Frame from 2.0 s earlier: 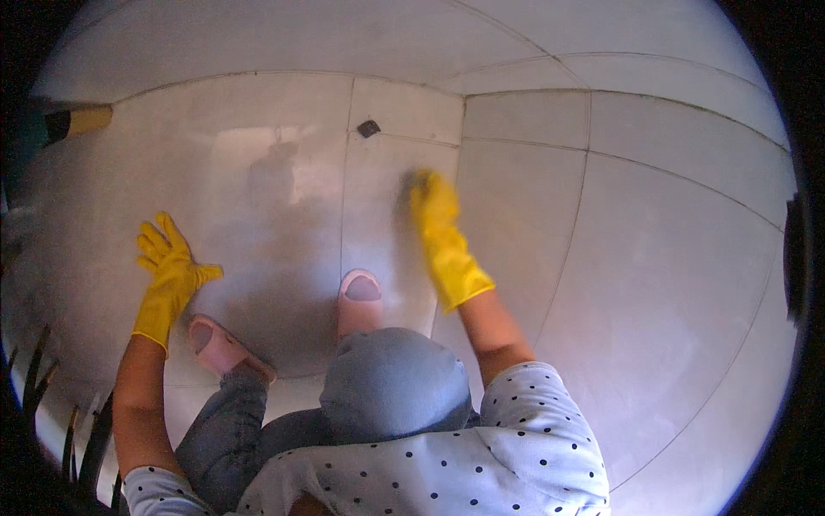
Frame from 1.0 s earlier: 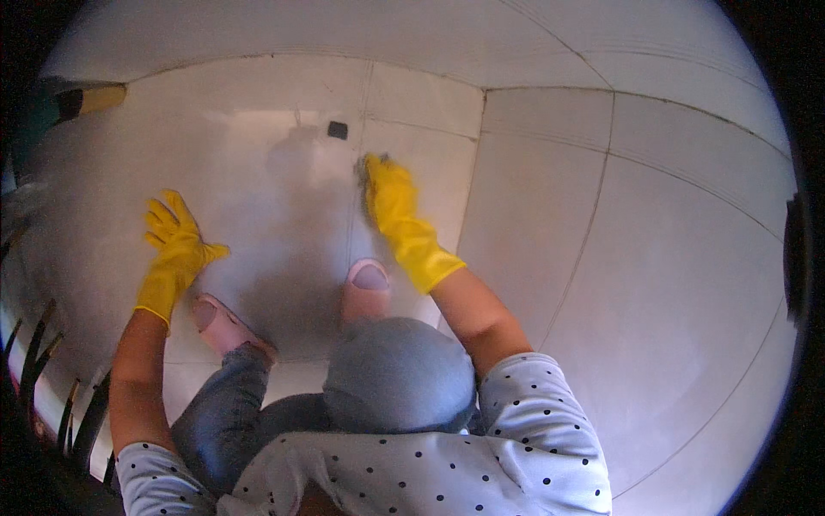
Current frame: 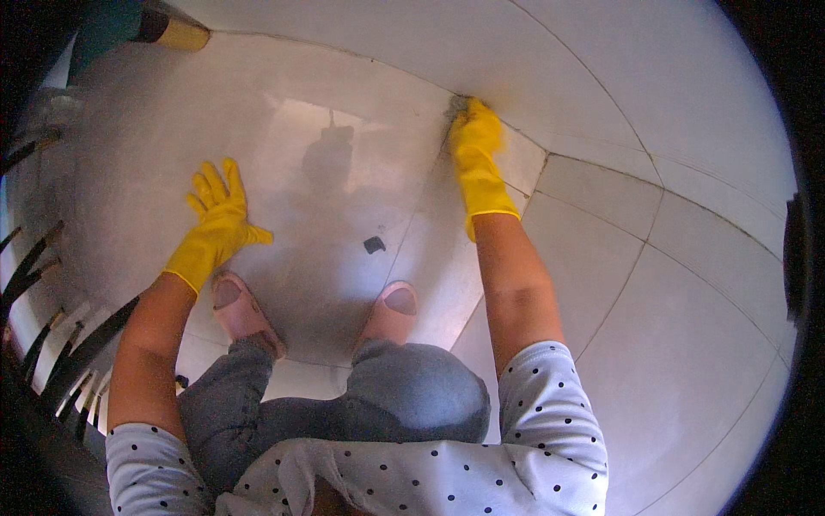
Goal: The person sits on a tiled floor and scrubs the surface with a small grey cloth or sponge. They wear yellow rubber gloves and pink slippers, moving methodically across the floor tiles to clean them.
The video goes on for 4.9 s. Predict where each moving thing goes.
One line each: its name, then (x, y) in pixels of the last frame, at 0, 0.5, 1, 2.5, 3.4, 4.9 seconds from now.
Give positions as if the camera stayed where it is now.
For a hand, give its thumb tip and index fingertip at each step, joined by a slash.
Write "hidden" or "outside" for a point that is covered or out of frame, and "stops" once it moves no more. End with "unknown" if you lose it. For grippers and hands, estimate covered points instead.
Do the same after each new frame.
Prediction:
small grey cleaning cloth: (458, 108) (396, 106) (398, 151) (335, 73) (346, 76) (299, 125)
right hand: (454, 107)/(455, 100) (397, 114)/(394, 102) (422, 148)/(420, 131) (328, 73)/(326, 58) (362, 73)/(349, 56) (315, 138)/(295, 125)

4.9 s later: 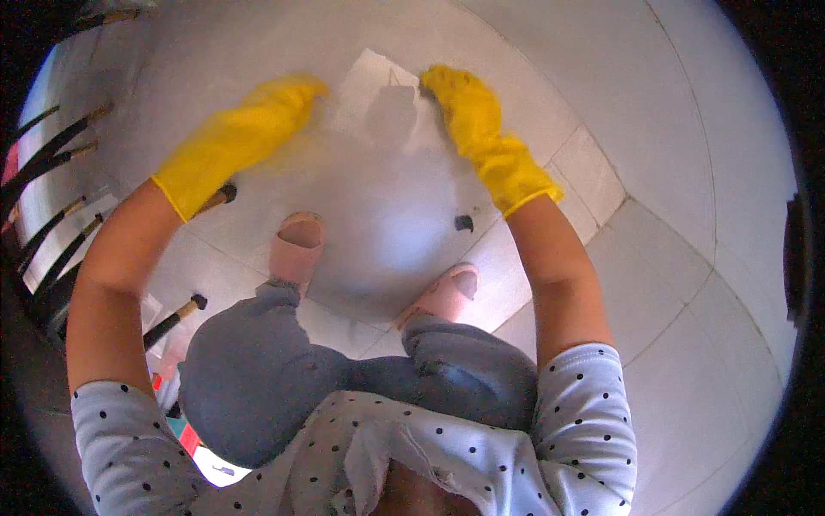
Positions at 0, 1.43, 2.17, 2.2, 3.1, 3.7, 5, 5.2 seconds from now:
small grey cleaning cloth: (427, 88) (602, 169) (593, 157) (579, 150) (548, 144) (537, 139) (589, 179) (581, 162)
left hand: (310, 119)/(323, 87) (405, 151)/(418, 48) (392, 151)/(407, 47) stops
right hand: (442, 106)/(425, 86) (609, 181)/(616, 165) (593, 168)/(597, 154) (583, 164)/(586, 150) (565, 150)/(568, 145) (547, 144)/(554, 131) (592, 195)/(596, 181) (580, 169)/(588, 157)

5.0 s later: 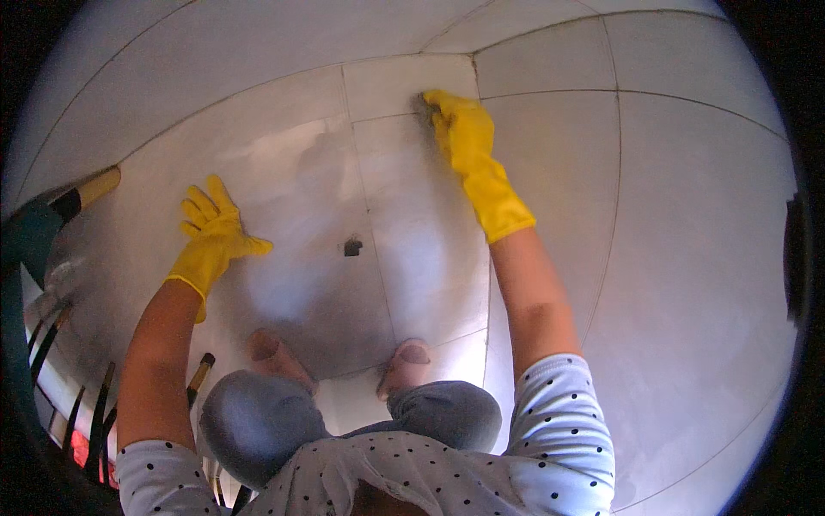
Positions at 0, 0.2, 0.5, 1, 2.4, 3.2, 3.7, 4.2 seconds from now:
small grey cleaning cloth: (424, 106) (412, 96) (399, 102) (453, 113) (442, 219) (450, 194) (462, 327) (461, 262)
right hand: (437, 117)/(430, 102) (413, 104)/(412, 87) (398, 115)/(397, 104) (446, 121)/(449, 108) (447, 232)/(447, 224) (452, 207)/(453, 193) (464, 321)/(472, 315) (467, 271)/(466, 268)

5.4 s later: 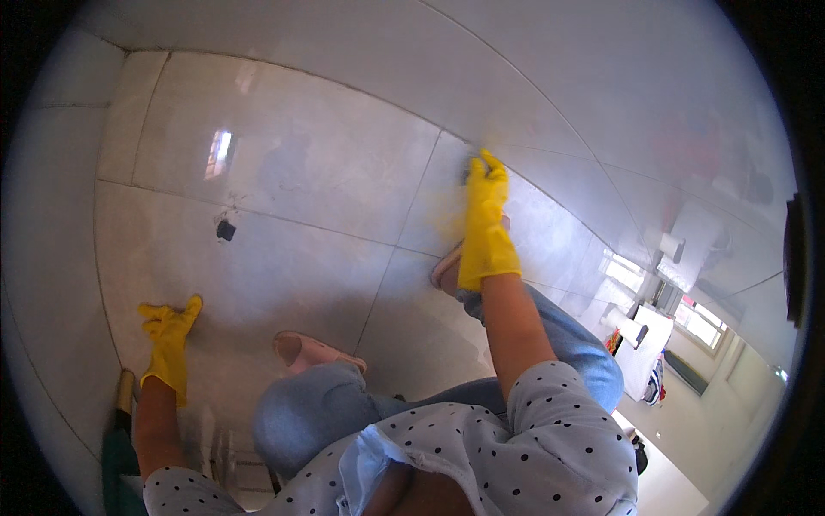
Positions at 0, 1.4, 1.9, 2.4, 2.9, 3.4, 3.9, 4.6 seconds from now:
small grey cleaning cloth: (472, 172) (318, 93) (307, 106) (232, 97) (174, 87) (209, 137) (280, 256) (279, 160)
small black square piece: (226, 230) (226, 230) (226, 230) (226, 230) (226, 230) (226, 230) (294, 265) (303, 264)
right hand: (468, 160)/(474, 152) (317, 90)/(317, 79) (296, 127)/(292, 118) (233, 101)/(226, 94) (180, 89)/(169, 87) (211, 144)/(198, 145) (290, 243)/(270, 255) (295, 151)/(276, 152)

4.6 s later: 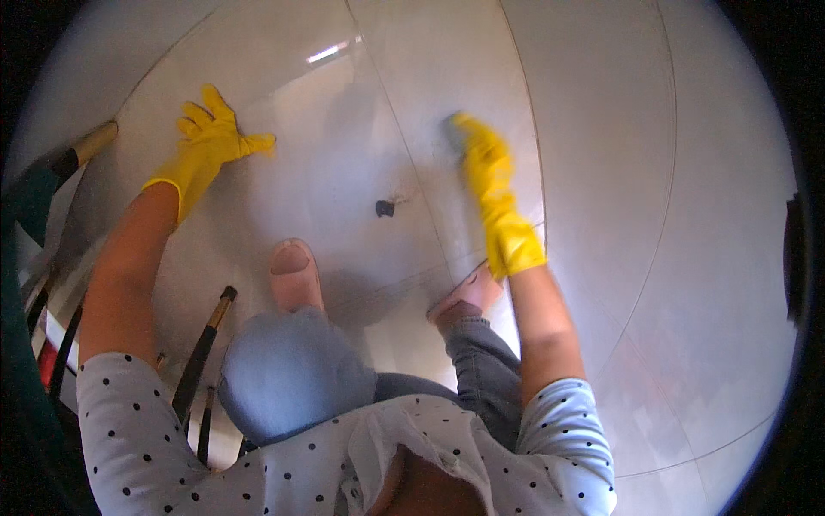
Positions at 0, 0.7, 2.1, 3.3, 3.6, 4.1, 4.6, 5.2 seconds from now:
small grey cleaning cloth: (455, 132) (503, 174) (392, 163) (251, 200) (374, 216) (387, 236) (398, 254) hidden
grey chair with black gold-tipped legs: (190, 381) (190, 381) (190, 381) (190, 381) (190, 381) (190, 381) (190, 381) (264, 445)
left hand: (271, 141)/(209, 89) (263, 171)/(264, 148) (350, 286)/(353, 268) (338, 349)/(332, 336) (304, 370)/(297, 361) (306, 382)/(299, 372) (308, 414)/(302, 406) (290, 405)/(280, 396)
right hand: (473, 141)/(460, 124) (503, 180)/(499, 163) (408, 162)/(398, 152) (258, 191)/(244, 199) (373, 209)/(359, 222) (281, 313)/(277, 314) (401, 256)/(392, 260) (328, 303)/(325, 302)

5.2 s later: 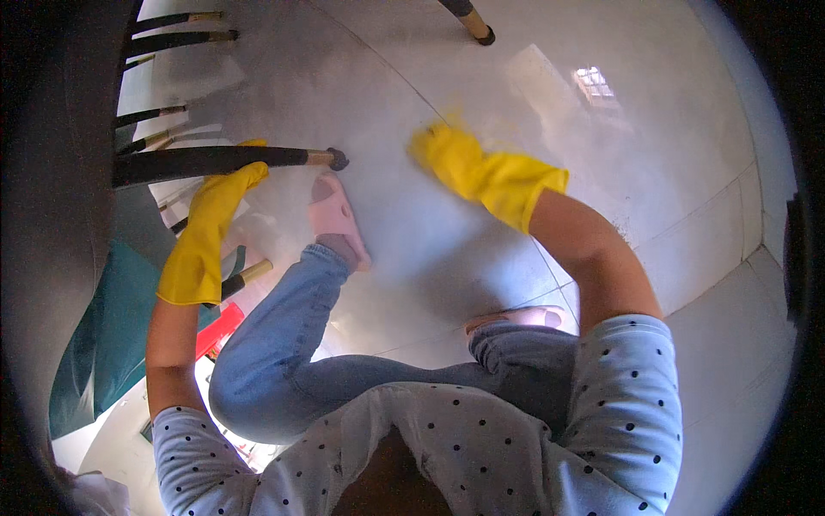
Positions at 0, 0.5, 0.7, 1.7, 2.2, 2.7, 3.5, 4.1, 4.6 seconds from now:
grey chair with black gold-tipped legs: (200, 161) (185, 175) (179, 175) (183, 173) (174, 173) (172, 171) (173, 166) (171, 172) (179, 168)
left hand: (251, 173)/(252, 153) (252, 174)/(250, 153) (243, 177)/(240, 156) (246, 176)/(246, 158) (243, 171)/(242, 156) (241, 171)/(243, 161) (245, 169)/(244, 163) (232, 168)/(237, 160) (317, 195)/(322, 195)
right hand: (421, 160)/(417, 156) (421, 167)/(413, 160) (398, 126)/(388, 114) (386, 198)/(380, 193) (365, 217)/(362, 213) (364, 239)/(361, 233) (378, 229)/(372, 227) (434, 220)/(419, 212) (495, 187)/(486, 171)

